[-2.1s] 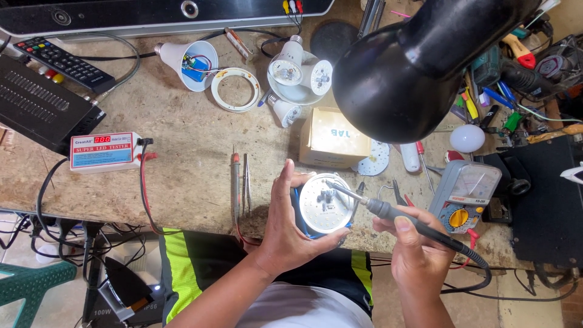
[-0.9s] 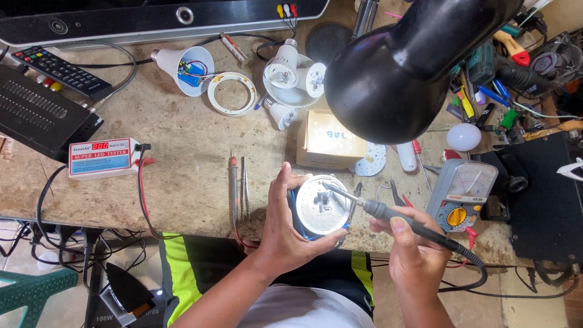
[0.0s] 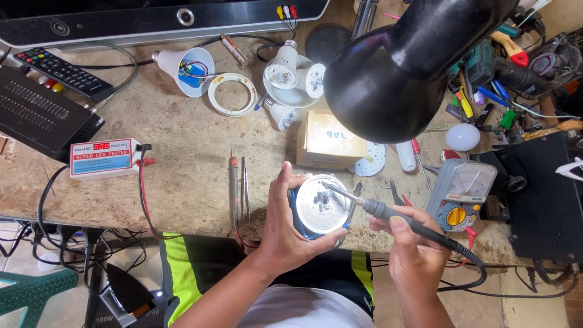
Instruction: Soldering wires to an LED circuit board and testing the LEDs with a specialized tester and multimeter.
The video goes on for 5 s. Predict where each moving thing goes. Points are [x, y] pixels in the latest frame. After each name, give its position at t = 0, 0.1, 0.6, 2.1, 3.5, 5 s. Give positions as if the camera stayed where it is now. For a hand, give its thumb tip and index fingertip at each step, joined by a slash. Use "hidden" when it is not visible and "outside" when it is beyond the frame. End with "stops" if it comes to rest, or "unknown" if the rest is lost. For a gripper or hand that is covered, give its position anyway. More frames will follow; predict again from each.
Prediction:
soldering iron: [387, 213] [387, 213] [392, 214] [440, 220] [448, 219] [458, 205]
left hand: [342, 232]/[283, 166] [342, 233]/[284, 166] [342, 232]/[283, 165] [343, 225]/[283, 159] [353, 233]/[287, 162] [179, 258]/[176, 250]
right hand: [394, 221]/[392, 208] [394, 220]/[393, 208] [399, 222]/[398, 210] [453, 232]/[454, 222] [459, 230]/[459, 220] [478, 228]/[461, 216]

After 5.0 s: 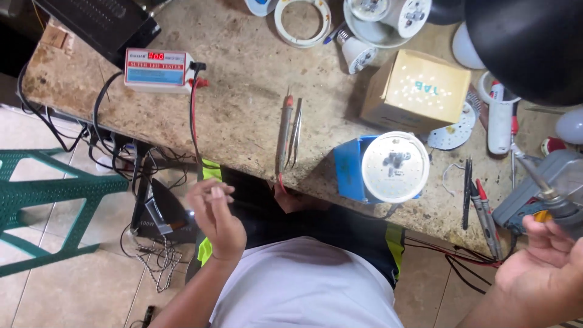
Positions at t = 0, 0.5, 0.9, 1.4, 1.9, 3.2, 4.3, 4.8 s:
soldering iron: [561, 210] [558, 208] [525, 215] [504, 199] [508, 208] [501, 205] [481, 198] [475, 197]
thin solder wire: hidden hidden [263, 210] [253, 207] [233, 199] [373, 128] [393, 136] [394, 136]
left hand: [220, 190]/[218, 182] [296, 198]/[292, 204] [263, 222]/[263, 213] [171, 214]/[175, 200] [222, 174]/[224, 154] [379, 134]/[379, 137] [391, 140]/[383, 145] [392, 140]/[384, 143]
right hand: outside/[559, 222] [578, 235]/[560, 212] [542, 232]/[543, 216] [521, 210]/[514, 196] [526, 221]/[525, 206] [517, 218]/[516, 204] [490, 208]/[491, 197] [484, 207]/[486, 196]

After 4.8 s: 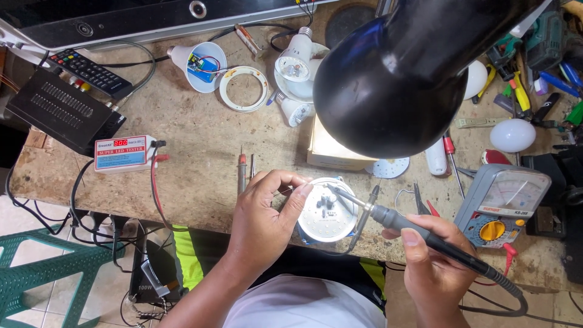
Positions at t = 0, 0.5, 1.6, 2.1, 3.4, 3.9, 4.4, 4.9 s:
soldering iron: [399, 223] [399, 223] [399, 224] [402, 222] [399, 229] [399, 229] [419, 231] [400, 231]
small blue box: [302, 234] [302, 234] [302, 234] [295, 210] stops
thin solder wire: [310, 184] [311, 182] [309, 184] [287, 268] [293, 206] [293, 206] [294, 206] [284, 223]
left hand: [307, 188]/[303, 191] [309, 185]/[304, 187] [308, 187]/[304, 188] [317, 231]/[279, 208] [330, 246]/[286, 214] stops
right hand: [405, 232]/[409, 221] [405, 232]/[410, 221] [405, 235]/[408, 222] [411, 231]/[411, 217] [408, 236]/[411, 227] [408, 236]/[411, 226] [428, 245]/[437, 229] [407, 254]/[404, 235]

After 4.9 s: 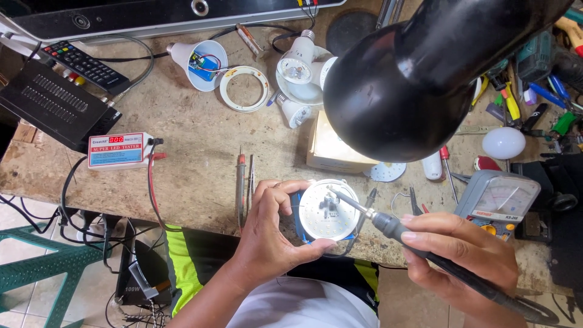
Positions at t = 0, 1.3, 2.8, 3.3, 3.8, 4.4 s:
thin solder wire: [285, 224] [297, 206] stops
right hand: [408, 256]/[406, 238] [408, 245]/[405, 227] [402, 239]/[407, 226] [400, 241]/[404, 227] stops

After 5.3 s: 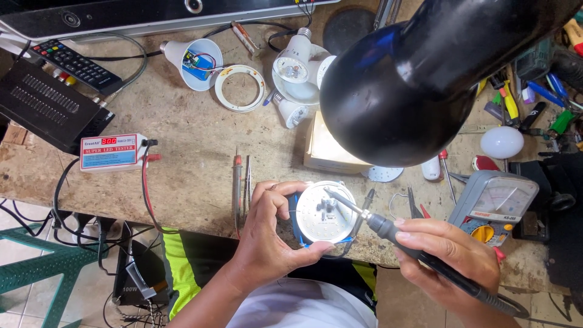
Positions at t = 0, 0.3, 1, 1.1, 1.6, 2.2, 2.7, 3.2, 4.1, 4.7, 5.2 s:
soldering iron: [394, 233] [394, 233] [406, 240] [420, 243] [527, 281] outside outside [551, 297] [408, 245] stops
LED bulb with exposed round circuit board: [326, 211] [327, 212] [327, 212] [327, 213] [327, 213] [308, 208] [306, 205] [332, 211] [335, 216] stops
small blue box: [293, 216] [294, 217] [295, 217] [294, 217] [308, 242] [337, 220] [337, 218] [312, 242] [304, 220] stops
thin solder wire: [293, 211] [294, 211] [294, 211] [294, 210] hidden hidden hidden [306, 281] hidden hidden hidden
left hand: [328, 247]/[283, 218] [328, 247]/[282, 218] [329, 247]/[283, 217] [330, 248]/[283, 217] [328, 247]/[286, 216] [319, 241]/[277, 203] [308, 239]/[274, 214] [337, 246]/[292, 216] stops
right hand: [396, 250]/[400, 236] [395, 250]/[400, 236] [414, 265]/[418, 247] [427, 266]/[434, 249] [537, 300]/[553, 297] outside outside [569, 311]/[536, 300] [407, 260]/[416, 246] [405, 256]/[415, 240] [407, 259]/[415, 240]

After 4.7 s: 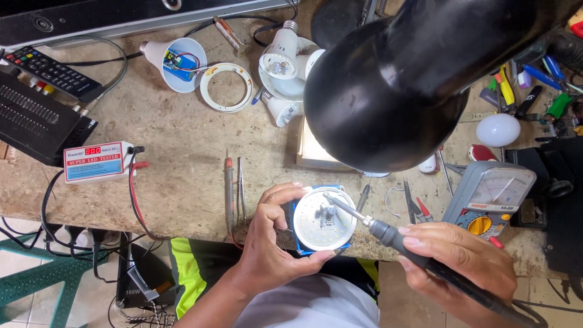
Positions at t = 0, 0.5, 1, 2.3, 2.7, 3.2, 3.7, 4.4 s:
soldering iron: [397, 241] [397, 243] [399, 242] [407, 238] [414, 235] [418, 219] [414, 222] [410, 222]
right hand: [398, 256]/[407, 241] [400, 259]/[407, 240] [404, 257]/[411, 239] [415, 255]/[419, 233] [423, 247]/[428, 227] [430, 228]/[420, 212] [427, 231]/[420, 215] [422, 233]/[418, 215]

